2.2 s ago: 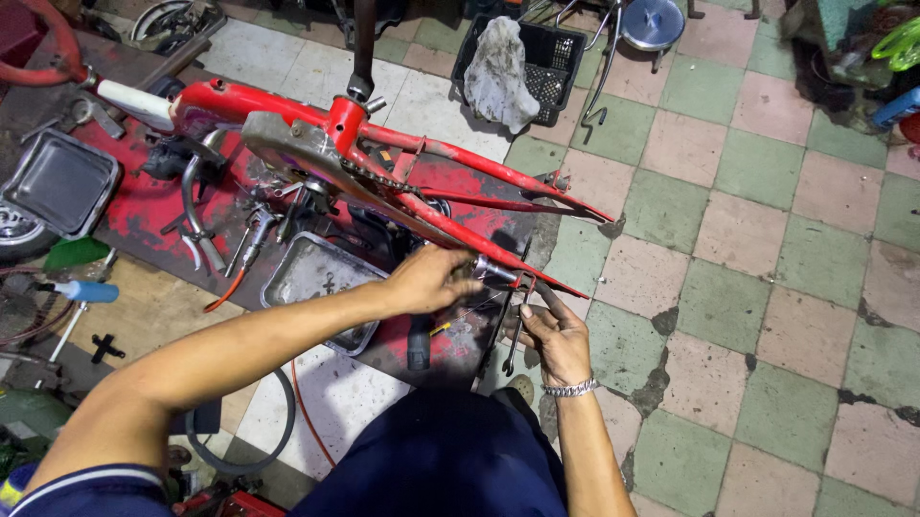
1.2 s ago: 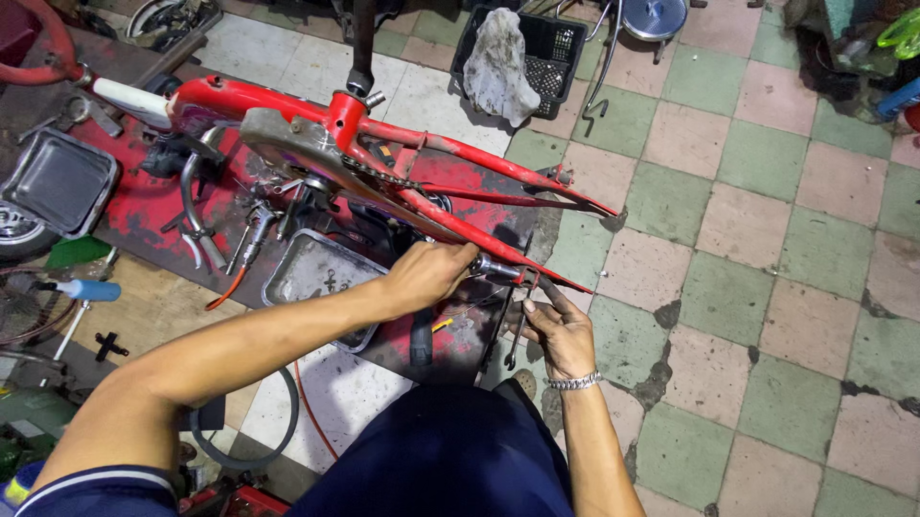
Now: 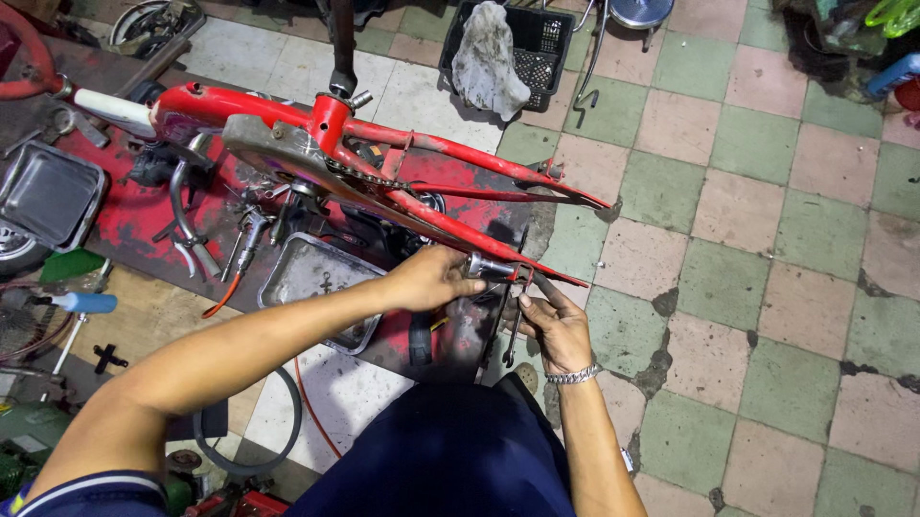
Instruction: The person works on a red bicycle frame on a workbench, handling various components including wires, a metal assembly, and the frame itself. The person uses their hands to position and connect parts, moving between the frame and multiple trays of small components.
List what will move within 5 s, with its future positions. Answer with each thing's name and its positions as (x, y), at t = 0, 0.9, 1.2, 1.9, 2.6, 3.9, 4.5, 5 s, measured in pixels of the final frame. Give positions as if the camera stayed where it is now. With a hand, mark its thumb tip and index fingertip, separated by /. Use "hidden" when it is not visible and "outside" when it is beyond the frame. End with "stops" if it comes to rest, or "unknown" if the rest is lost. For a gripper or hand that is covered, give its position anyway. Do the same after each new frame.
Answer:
ratchet wrench with socket: (477, 267) (478, 268) (470, 292) (481, 293) (476, 261) stops
left hand: (480, 288)/(472, 276) (467, 264)/(468, 253) (488, 274)/(484, 285) (497, 271)/(481, 286) (473, 277)/(461, 260) (477, 283)/(459, 278) (480, 281)/(456, 272) (470, 275)/(455, 254)

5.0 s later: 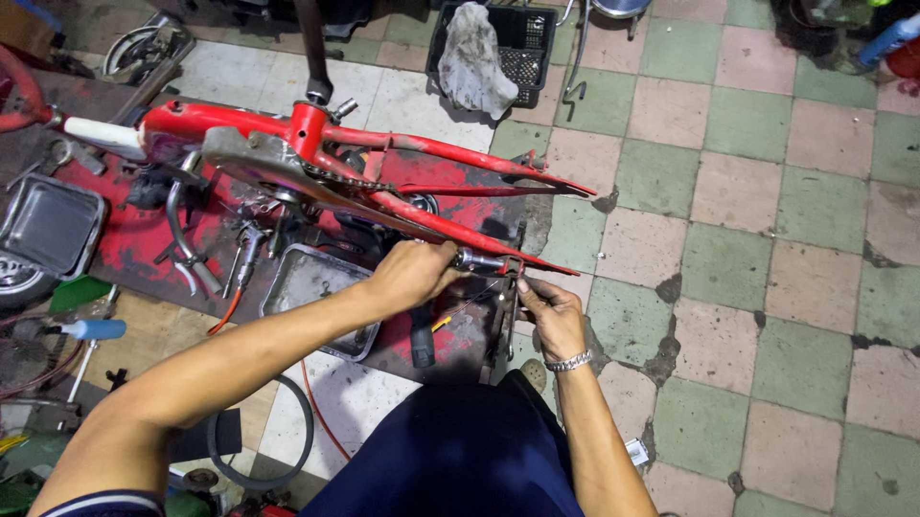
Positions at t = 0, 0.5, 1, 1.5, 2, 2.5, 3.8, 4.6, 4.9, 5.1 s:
ratchet wrench with socket: (466, 260) (463, 291) (469, 259) (465, 287) (467, 289) (469, 258) (470, 288) (472, 260) (451, 256) (410, 289)
small dark spanner: (512, 316) (514, 316) (514, 316) (514, 316) (514, 316) (515, 316) (519, 316) (518, 318) (527, 320) (554, 315)
left hand: (466, 273)/(449, 254) (472, 268)/(456, 286) (460, 271)/(448, 254) (474, 275)/(460, 293) (472, 273)/(462, 291) (460, 269)/(452, 264) (483, 264)/(469, 283) (465, 273)/(460, 255) (454, 273)/(442, 252) (419, 293)/(418, 288)
right hand: (522, 285)/(518, 281) (522, 284)/(515, 280) (523, 283)/(518, 281) (523, 286)/(518, 283) (523, 286)/(519, 282) (525, 287)/(520, 283) (529, 283)/(525, 280) (528, 286)/(524, 283) (534, 289)/(534, 285) (561, 290)/(555, 287)

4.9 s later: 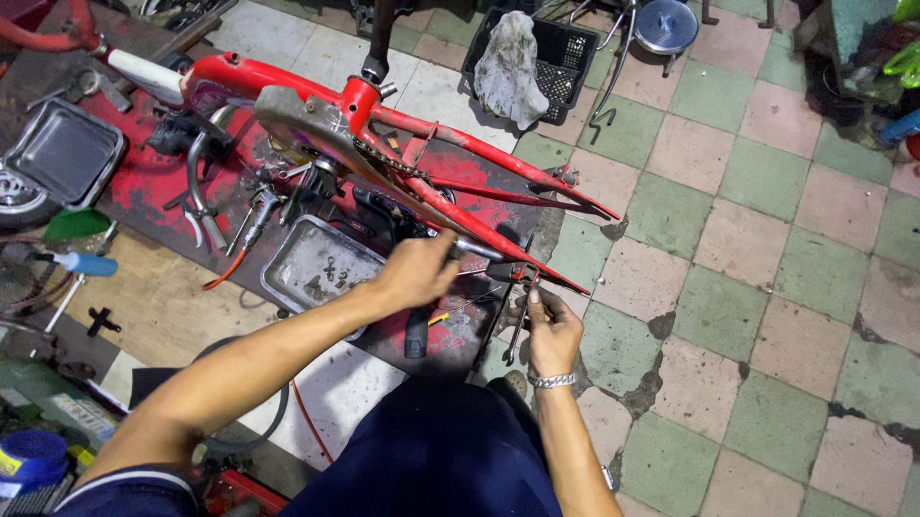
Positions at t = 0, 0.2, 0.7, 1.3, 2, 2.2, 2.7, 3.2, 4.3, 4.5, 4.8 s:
ratchet wrench with socket: (460, 246) (412, 272) (386, 357) (358, 332) (354, 287) stops
small dark spanner: (519, 325) (546, 324) (415, 369) (353, 343) (385, 301) (388, 311) (393, 353) (372, 357) (341, 373) (323, 358) (288, 259)
left hand: (457, 264)/(449, 241) (418, 278)/(418, 273) (402, 361)/(400, 354) (347, 321)/(362, 325) (340, 265)/(352, 268) (347, 276)/(354, 279) (327, 325)/(337, 324) (310, 341)/(321, 339) (259, 344)/(270, 344) (259, 327)/(263, 323) (246, 242)/(246, 238)
right hand: (532, 295)/(532, 292) (558, 301)/(552, 297) (405, 358)/(400, 359) (342, 341)/(355, 326) (372, 301)/(380, 299) (371, 311)/(382, 304) (382, 351)/(383, 351) (361, 361)/(364, 363) (327, 375)/(333, 376) (309, 354)/(317, 355) (281, 260)/(285, 249)

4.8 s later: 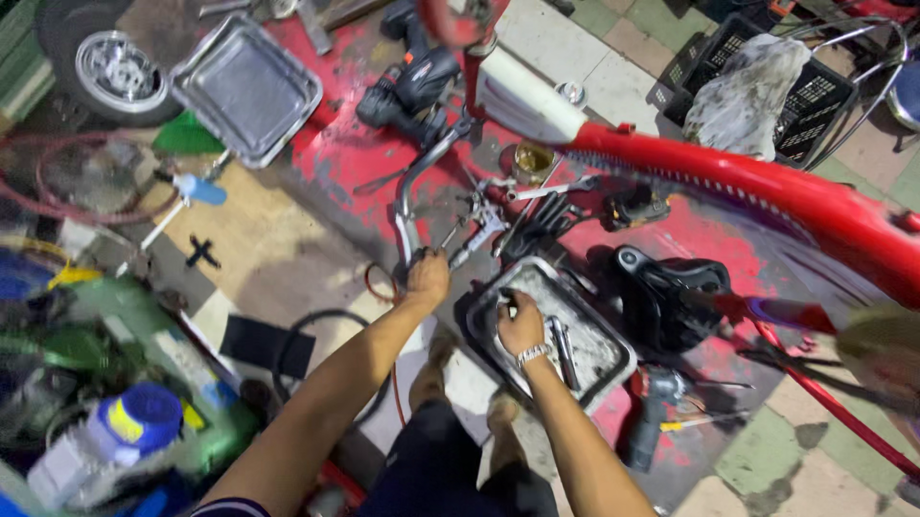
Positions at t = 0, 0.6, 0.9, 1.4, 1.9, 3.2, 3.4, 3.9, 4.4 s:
bunch of hand tools with long screwdriver: (450, 237) (454, 237) (479, 259) (511, 297) (510, 309) (615, 487) (659, 511) outside outside
paint brush: hidden hidden hidden hidden hidden (611, 459) (646, 485) (714, 514) (722, 505)
yellow-handled screwdriver: (680, 424) (680, 424) (680, 424) (680, 424) (680, 424) (680, 424) (680, 424) (690, 417) (700, 411)
left hand: (444, 260)/(441, 253) (446, 257)/(442, 251) (471, 266)/(468, 261) (548, 220)/(549, 205) (478, 298)/(464, 288) (605, 434)/(624, 432) (683, 421)/(688, 402) (681, 403)/(687, 381) (722, 439)/(688, 442)
right hand: (504, 306)/(506, 291) (506, 230)/(534, 227) (505, 251)/(500, 255) (488, 298)/(489, 301) (517, 291)/(519, 292) (595, 465)/(595, 457) (630, 490)/(627, 482) outside outside/(704, 515)

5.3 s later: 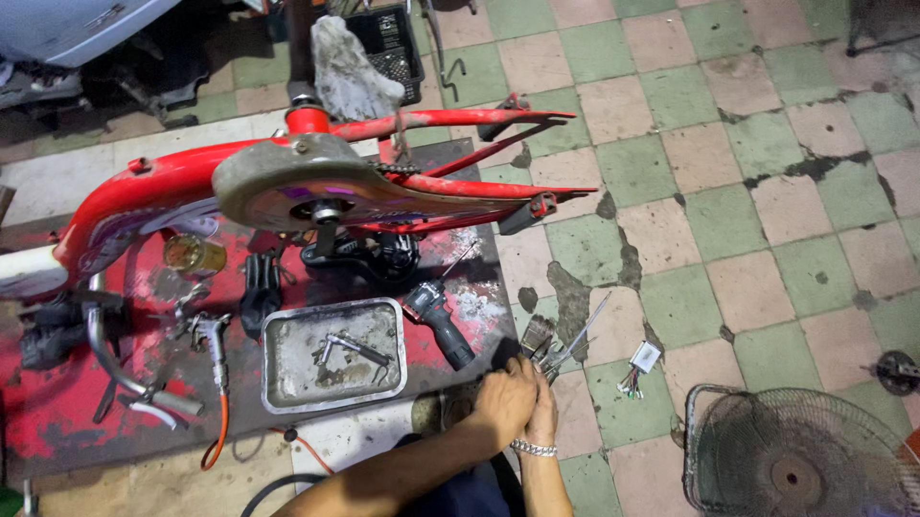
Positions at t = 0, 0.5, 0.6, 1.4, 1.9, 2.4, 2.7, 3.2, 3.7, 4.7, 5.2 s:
bunch of hand tools with long screwdriver: (551, 360) (627, 331) (651, 319) (731, 63) outside outside outside outside (705, 143) (323, 447) (30, 474)
paint brush: (535, 342) (623, 291) (659, 272) (709, 6) outside outside hidden hidden hidden hidden hidden
yellow-handled screwdriver: (561, 319) (604, 347) (628, 341) (729, 64) outside outside outside outside (755, 133) (370, 469) (39, 511)
left hand: (523, 384)/(518, 363) (626, 317)/(607, 304) (657, 296)/(635, 284) (703, 15)/(697, 32) outside outside (678, 9)/(682, 15) (724, 38)/(732, 26) (698, 174)/(702, 159) (321, 497)/(331, 480) (1, 512)/(25, 498)
right hand: (539, 370)/(521, 356) (614, 325)/(601, 335) (636, 321)/(628, 315) (724, 62)/(711, 68) outside outside outside outside/(751, 2) (713, 153)/(712, 158) (340, 448)/(356, 454) (56, 474)/(71, 483)

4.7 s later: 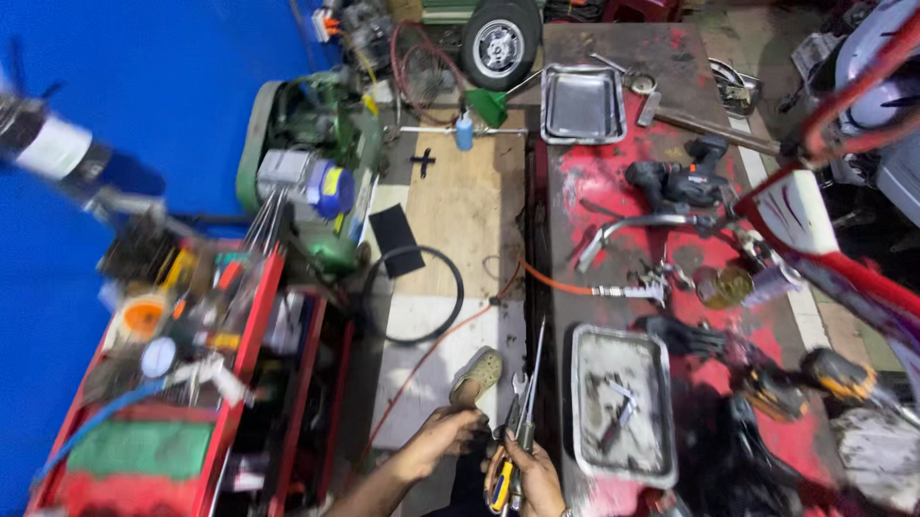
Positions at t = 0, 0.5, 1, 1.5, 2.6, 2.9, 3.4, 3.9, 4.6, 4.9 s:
bunch of hand tools with long screwdriver: (519, 424) (539, 205) (525, 172) (531, 159) (525, 161) (530, 155) (541, 112) stops
yellow-handled screwdriver: (500, 483) (519, 195) (505, 140) hidden hidden hidden hidden (553, 86) (553, 86) hidden
small clean steel tray: (582, 105) (582, 105) (558, 109) (554, 105) (561, 63) (556, 3) (628, 39) (641, 25) stops
silver combination wrench: (609, 63) (609, 63) (609, 63) (609, 63) (609, 63) (609, 63) (609, 63) (592, 54) (563, 43) (563, 57)
round metal pulley assembly: (641, 83) (641, 83) (641, 83) (641, 83) (641, 83) (641, 83) (641, 83) (609, 80) (545, 95) (538, 105)
left hand: (474, 413)/(482, 418) (504, 158)/(506, 167) (538, 118)/(523, 108) (534, 117)/(523, 124) (521, 94)/(517, 98) (516, 41)/(514, 45) (596, 78)/(595, 80) (570, 78)/(585, 73) (543, 67)/(551, 72) (546, 81)/(553, 86)
right hand: (509, 435)/(499, 448) (530, 200)/(520, 208) (515, 163)/(510, 174) (520, 148)/(522, 161) (514, 160)/(516, 163) (526, 153)/(534, 160) (542, 108)/(552, 114) (599, 83)/(624, 83) (533, 103)/(532, 112) (532, 120)/(534, 131)

